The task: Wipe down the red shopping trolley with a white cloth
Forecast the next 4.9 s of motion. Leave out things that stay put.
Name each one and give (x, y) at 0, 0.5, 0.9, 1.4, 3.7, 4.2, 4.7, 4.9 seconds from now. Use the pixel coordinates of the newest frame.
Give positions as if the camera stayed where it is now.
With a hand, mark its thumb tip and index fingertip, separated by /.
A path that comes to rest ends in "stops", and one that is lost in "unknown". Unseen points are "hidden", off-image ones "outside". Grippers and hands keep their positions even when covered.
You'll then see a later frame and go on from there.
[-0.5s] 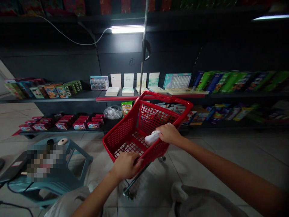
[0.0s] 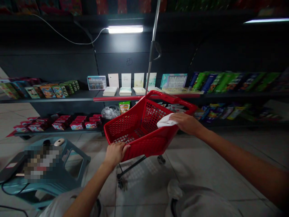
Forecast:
red shopping trolley: (144, 130) (147, 127) (146, 124) stops
white cloth: (166, 121) (142, 132) (141, 131) hidden (157, 137) (174, 134) (149, 150) (143, 146)
left hand: (129, 146)/(124, 149) (126, 141)/(124, 141) (123, 142)/(123, 140) (123, 146)/(124, 139) (118, 142)/(118, 135) stops
right hand: (175, 121)/(169, 121) (149, 140)/(139, 133) (150, 139)/(140, 132) unknown

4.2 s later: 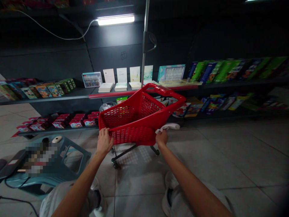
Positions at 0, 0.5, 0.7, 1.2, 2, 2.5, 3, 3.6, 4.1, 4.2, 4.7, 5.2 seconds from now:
red shopping trolley: (138, 119) (137, 119) (138, 119) (137, 120) (135, 120) (132, 122) (129, 125) (120, 120) (121, 120) (121, 122) stops
white cloth: (168, 127) (143, 144) (136, 140) (158, 112) (143, 120) (155, 117) (162, 121) (129, 143) (128, 148) (136, 141) (145, 130) (154, 99)
left hand: (112, 135)/(111, 129) (113, 137)/(111, 130) (111, 138)/(111, 130) (118, 133)/(119, 134) (122, 135)/(122, 128) (112, 131)/(112, 131) (104, 126)/(106, 125) unknown
right hand: (160, 131)/(158, 127) (138, 138)/(141, 138) (135, 137)/(136, 135) (151, 121)/(150, 113) (148, 127)/(141, 119) (161, 123)/(155, 114) (170, 124)/(164, 119) (143, 151)/(132, 137) (142, 150)/(130, 135) (146, 145)/(134, 133) (150, 132)/(141, 122) (160, 105)/(158, 99)

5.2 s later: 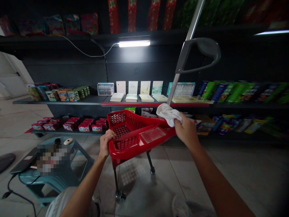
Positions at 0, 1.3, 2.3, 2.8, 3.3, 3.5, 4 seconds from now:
red shopping trolley: (135, 134) (128, 131) (119, 131) (117, 131) (128, 131) (133, 131) (133, 131)
white cloth: (168, 114) hidden (144, 121) (135, 134) (141, 134) (146, 134) (143, 135)
left hand: (112, 135)/(113, 143) (145, 152)/(154, 142) (124, 144)/(127, 145) (110, 141)/(115, 145) (98, 131)/(105, 136) (92, 129)/(100, 130) (126, 140)/(127, 140)

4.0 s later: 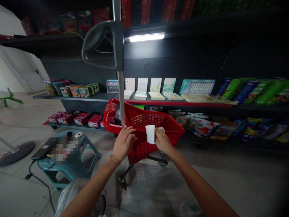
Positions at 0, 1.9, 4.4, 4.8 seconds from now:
white cloth: (152, 134) (171, 128) (149, 137) (141, 142)
left hand: (135, 138)/(136, 139) (127, 133)/(129, 134) (129, 133)/(133, 130) (127, 133)/(133, 125)
right hand: (156, 136)/(150, 131) (170, 130)/(168, 125) (153, 137)/(156, 135) unknown

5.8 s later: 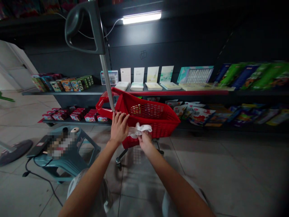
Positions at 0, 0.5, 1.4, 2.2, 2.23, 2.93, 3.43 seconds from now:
red shopping trolley: (141, 119) (140, 122) (140, 120) (136, 120) (137, 120) (133, 122) (131, 125)
white cloth: (140, 130) (165, 121) (173, 125) (169, 131) (168, 131) (154, 142) (153, 152)
left hand: (127, 125)/(130, 115) (126, 126)/(130, 116) (123, 125)/(127, 114) (135, 135)/(127, 123) (136, 136)/(128, 124) (139, 131)/(124, 126) (131, 131)/(116, 124)
right hand: (143, 128)/(146, 127) (167, 122)/(165, 117) (173, 128)/(171, 121) (173, 132)/(168, 127) (173, 132)/(168, 127) (161, 143)/(156, 138) (157, 152)/(150, 149)

